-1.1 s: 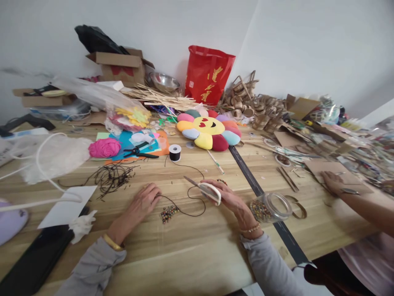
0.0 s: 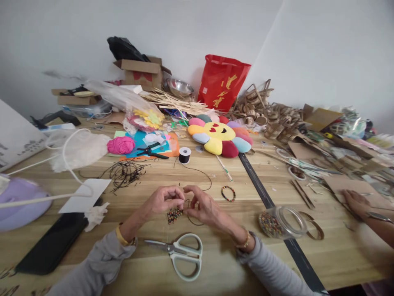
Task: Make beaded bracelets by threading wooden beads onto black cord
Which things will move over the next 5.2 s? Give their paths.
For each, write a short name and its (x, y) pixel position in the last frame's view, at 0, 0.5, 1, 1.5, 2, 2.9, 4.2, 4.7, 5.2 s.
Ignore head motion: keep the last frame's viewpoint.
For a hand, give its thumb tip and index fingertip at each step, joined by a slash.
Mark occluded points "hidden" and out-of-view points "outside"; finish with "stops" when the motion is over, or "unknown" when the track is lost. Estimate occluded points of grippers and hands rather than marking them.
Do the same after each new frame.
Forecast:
length of black cord: (192, 197) (195, 197) (195, 195) (195, 193) (198, 193) stops
left hand: (183, 202)/(182, 202) (182, 205)/(182, 203) (183, 207)/(180, 207) (182, 203)/(182, 202) (185, 213)/(185, 213) (183, 201)/(183, 201) (182, 203)/(182, 200) (183, 205)/(183, 202) (185, 207)/(181, 205)
right hand: (186, 212)/(184, 196) (197, 199)/(199, 203) (184, 209)/(182, 210) (190, 202)/(189, 206) (192, 198)/(194, 201) (192, 201)/(192, 203) (190, 205)/(190, 208) (190, 206)/(189, 208) (188, 206)/(188, 207)

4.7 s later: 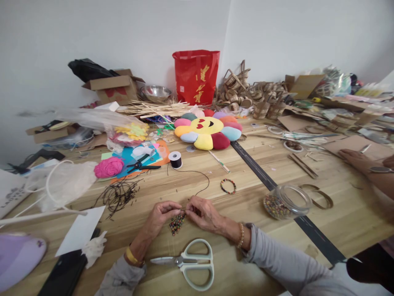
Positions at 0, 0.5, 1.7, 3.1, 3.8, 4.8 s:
left hand: (181, 213)/(181, 209) (184, 215)/(180, 214) (182, 211)/(182, 212) (183, 215)/(186, 219) (179, 209)/(178, 208) (178, 209)/(177, 208)
right hand: (189, 212)/(188, 215) (186, 214)/(187, 214) (186, 210)/(184, 212) (188, 204)/(187, 207) (182, 206)/(182, 210) (184, 206)/(181, 210)

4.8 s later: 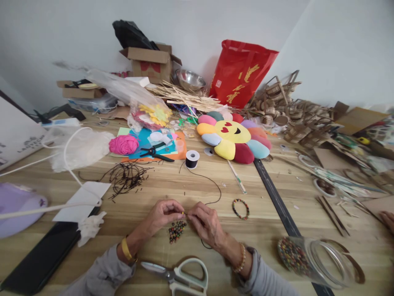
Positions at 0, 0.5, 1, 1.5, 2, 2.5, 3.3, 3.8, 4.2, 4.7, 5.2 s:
left hand: (184, 217)/(182, 214) (184, 218)/(182, 215) (185, 219)/(185, 217) (184, 218)/(185, 219) (186, 218)/(183, 222) (185, 214)/(182, 221) (186, 222)/(189, 224) (187, 215)/(187, 217) (184, 215)/(183, 213) stops

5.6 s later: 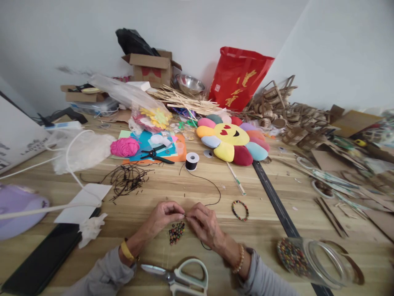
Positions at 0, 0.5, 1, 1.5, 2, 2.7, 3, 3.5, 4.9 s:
left hand: (185, 218)/(183, 216) (186, 219)/(181, 218) (186, 220)/(182, 218) (185, 218)/(181, 219) (185, 218)/(181, 219) (183, 224)/(186, 226) (181, 223)/(185, 229) (184, 221)/(184, 223) (183, 219)/(180, 214)
right hand: (189, 219)/(185, 220) (187, 221)/(184, 220) (187, 222)/(185, 222) (188, 221)/(186, 220) (187, 222)/(185, 222) (192, 216)/(190, 219) (192, 215)/(191, 219) (195, 211)/(194, 215) (190, 218)/(189, 222)

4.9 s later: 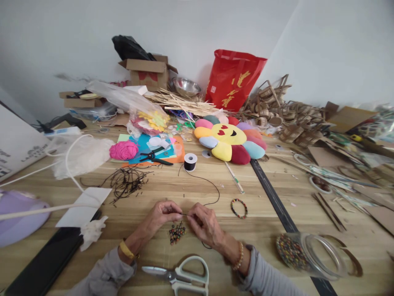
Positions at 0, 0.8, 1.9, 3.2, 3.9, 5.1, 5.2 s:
left hand: (183, 218)/(180, 214) (184, 220)/(182, 217) (182, 217)/(180, 219) (181, 222)/(181, 228) (181, 217)/(180, 215) stops
right hand: (190, 217)/(189, 221) (188, 220)/(186, 223) (186, 223)/(183, 221) (192, 209)/(193, 210) (189, 216)/(187, 219) (188, 217)/(186, 222) (188, 218)/(186, 223)

